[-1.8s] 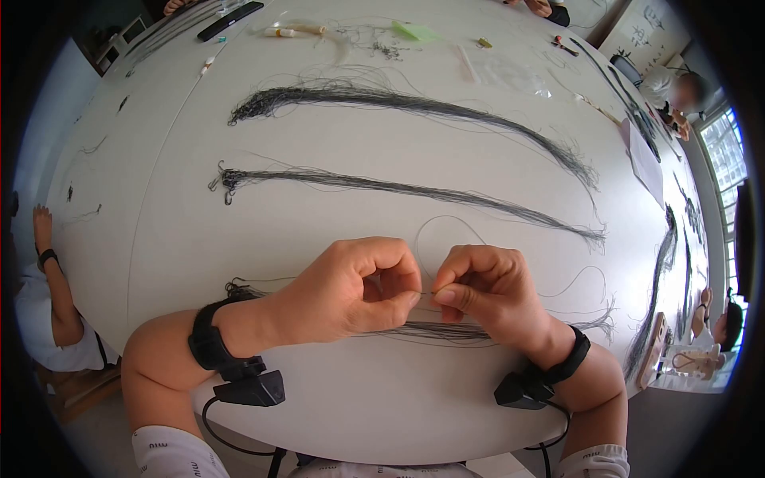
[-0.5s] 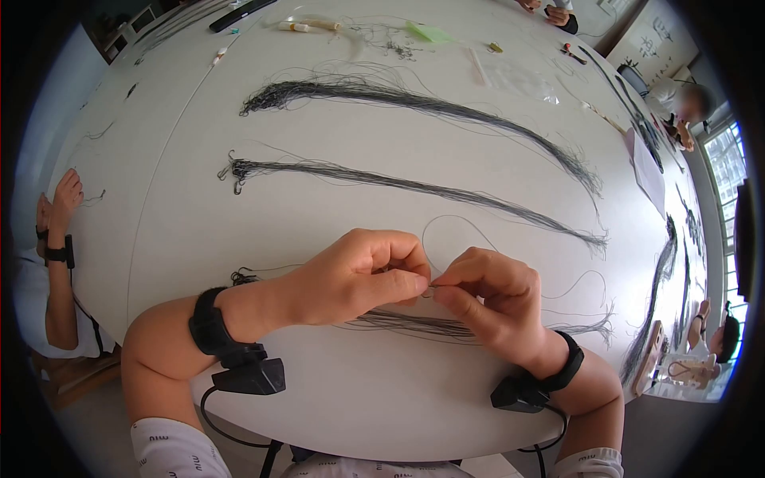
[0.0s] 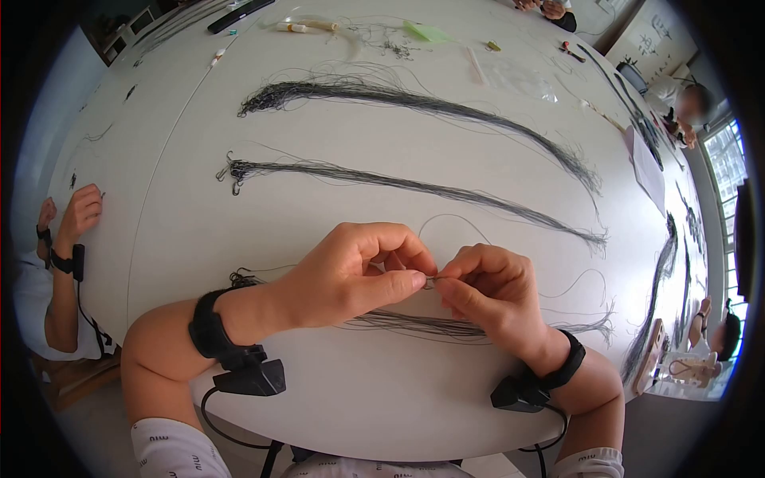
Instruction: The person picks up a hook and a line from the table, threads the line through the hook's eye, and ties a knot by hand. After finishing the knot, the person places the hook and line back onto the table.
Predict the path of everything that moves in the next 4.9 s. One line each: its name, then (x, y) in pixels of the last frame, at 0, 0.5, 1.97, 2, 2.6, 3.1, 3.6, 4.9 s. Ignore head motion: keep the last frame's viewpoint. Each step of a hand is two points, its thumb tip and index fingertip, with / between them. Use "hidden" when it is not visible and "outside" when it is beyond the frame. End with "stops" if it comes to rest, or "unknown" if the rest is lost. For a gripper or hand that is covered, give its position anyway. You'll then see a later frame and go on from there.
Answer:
left hand: (416, 286)/(426, 277) (408, 284)/(406, 283) (400, 286)/(393, 279) (400, 283)/(394, 274) (418, 282)/(428, 275) (423, 278)/(421, 273) (422, 277)/(421, 272) (415, 291)/(432, 274)

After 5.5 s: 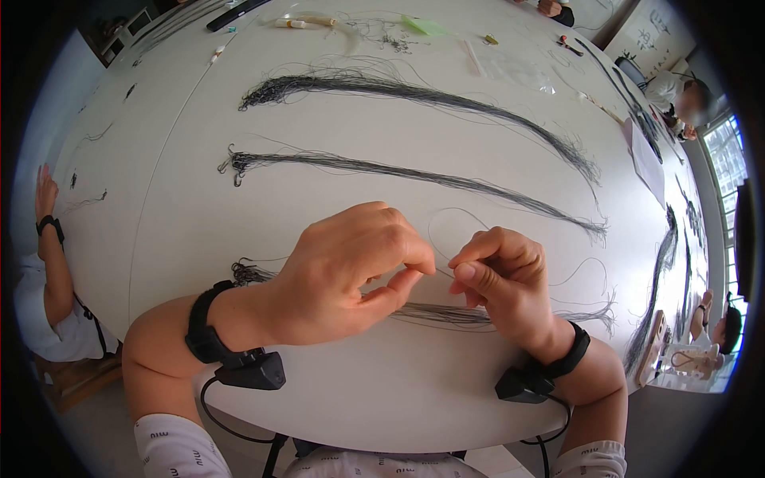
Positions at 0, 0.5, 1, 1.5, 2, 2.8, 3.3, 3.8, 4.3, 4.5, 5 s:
fishing hook with black line: (440, 271) (424, 206) (414, 249) (414, 275) (369, 275) hidden hidden hidden hidden hidden hidden
fishing hook with black line: hidden hidden hidden hidden hidden (231, 153) (234, 147) (227, 139) (229, 139) (223, 131) (162, 84)
left hand: (402, 269)/(425, 269) (336, 165)/(349, 163) (250, 236)/(252, 233) (245, 263)/(246, 259) (302, 311)/(313, 274) (221, 153)/(222, 147) (226, 149)/(225, 148) (219, 135)/(219, 131) (223, 137)/(220, 136) (216, 129)/(212, 131) (155, 86)/(156, 83)
right hand: (458, 265)/(455, 271) (507, 251)/(503, 253) (594, 269)/(596, 266) (603, 286)/(603, 264) (451, 323)/(425, 287) (456, 297)/(441, 293) stops

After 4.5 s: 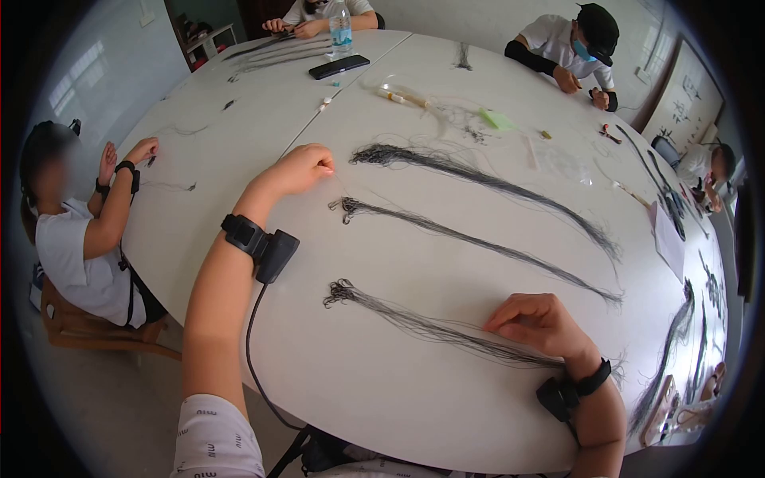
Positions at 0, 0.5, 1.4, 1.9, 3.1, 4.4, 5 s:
fishing hook with black line: (335, 174) (298, 118) (472, 279) (508, 238) (514, 265) (477, 303) (472, 296)
left hand: (330, 171)/(325, 171) (292, 116)/(292, 114) (462, 276)/(471, 271) (389, 225)/(392, 226) (394, 244)/(419, 239) (474, 303)/(479, 283) (468, 300)/(471, 280)
right hand: (504, 330)/(493, 329) (503, 330)/(492, 328) (489, 317)/(477, 292) (660, 221)/(651, 239) (599, 297)/(610, 303) (485, 304)/(484, 307) (485, 307)/(481, 297)

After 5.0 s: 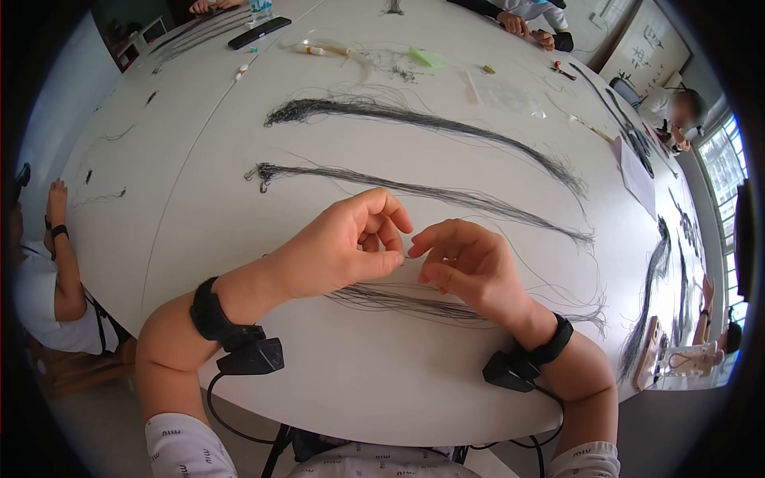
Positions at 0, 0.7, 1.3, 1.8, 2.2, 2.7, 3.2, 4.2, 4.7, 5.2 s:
fishing hook with black line: (406, 256) (409, 263) (419, 250) (412, 254) (412, 253) (409, 257) (404, 270) (404, 276) (408, 265) (414, 253)
left hand: (401, 261)/(402, 237) (400, 270)/(409, 245) (407, 252)/(405, 230) (405, 264)/(407, 244) (402, 264)/(406, 243) (402, 264)/(417, 235) (398, 274)/(425, 247) (395, 282)/(420, 249) (399, 273)/(412, 245) (403, 263)/(413, 244)
right hand: (426, 266)/(420, 255) (421, 268)/(418, 261) (429, 252)/(428, 252) (423, 263)/(420, 255) (422, 263)/(420, 256) (422, 266)/(419, 259) (420, 275)/(417, 269) (419, 282)/(416, 277) (419, 273)/(419, 267) (426, 255)/(422, 255)

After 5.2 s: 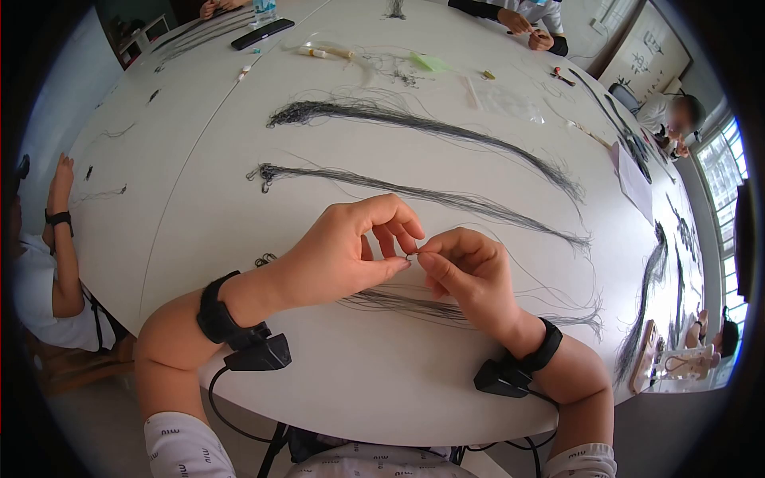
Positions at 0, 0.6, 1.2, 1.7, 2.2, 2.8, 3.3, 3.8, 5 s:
fishing hook with black line: (414, 253) (415, 255) (414, 256) (410, 261) (415, 260) (410, 257) (416, 254) (414, 243) (382, 224)
left hand: (403, 263)/(413, 245) (410, 260)/(414, 247) (403, 258)/(415, 239) (402, 264)/(416, 243) (400, 263)/(405, 234) (400, 254)/(401, 232) (406, 260)/(411, 252) (404, 243)/(402, 242) (306, 206)/(313, 200)
right hand: (425, 256)/(421, 256) (423, 257)/(417, 260) (422, 260)/(417, 261) (419, 267)/(420, 261) (430, 264)/(429, 264) (421, 266)/(420, 251) (426, 253)/(420, 259) (426, 256)/(418, 251) (481, 248)/(479, 245)

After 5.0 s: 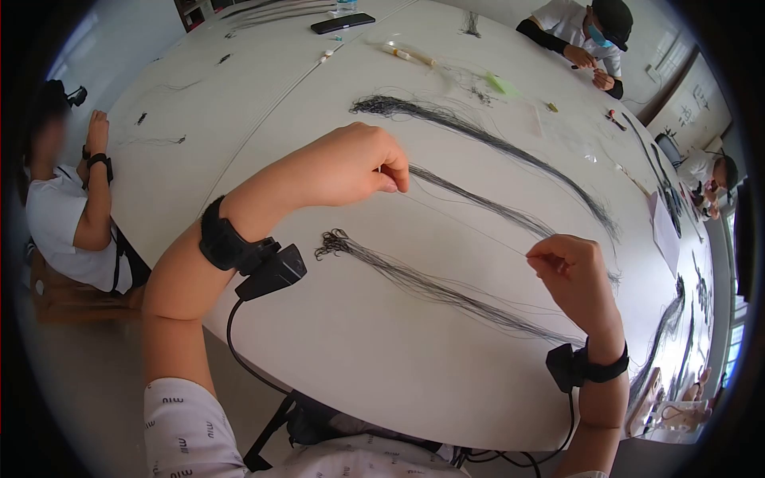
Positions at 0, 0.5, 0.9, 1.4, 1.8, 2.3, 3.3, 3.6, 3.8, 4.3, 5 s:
fishing hook with black line: (460, 222) (467, 265) (477, 292) hidden hidden hidden hidden hidden hidden hidden hidden
fishing hook with black line: hidden hidden hidden hidden (331, 153) (341, 150) (350, 143) (352, 139) (351, 139) (365, 138) (361, 150)
left hand: (395, 191)/(401, 187) (343, 229)/(344, 221) (333, 228)/(338, 226) (334, 207)/(335, 203) (326, 142)/(323, 139) (342, 148)/(330, 145) (346, 139)/(340, 135) (348, 138)/(346, 137) (344, 136)/(348, 135) (357, 143)/(363, 136) (353, 150)/(351, 148)
right hand: (537, 261)/(536, 257) (595, 303)/(596, 300) (618, 338)/(619, 334) (621, 326)/(625, 322) (552, 283)/(554, 282) (502, 283)/(507, 286) stops

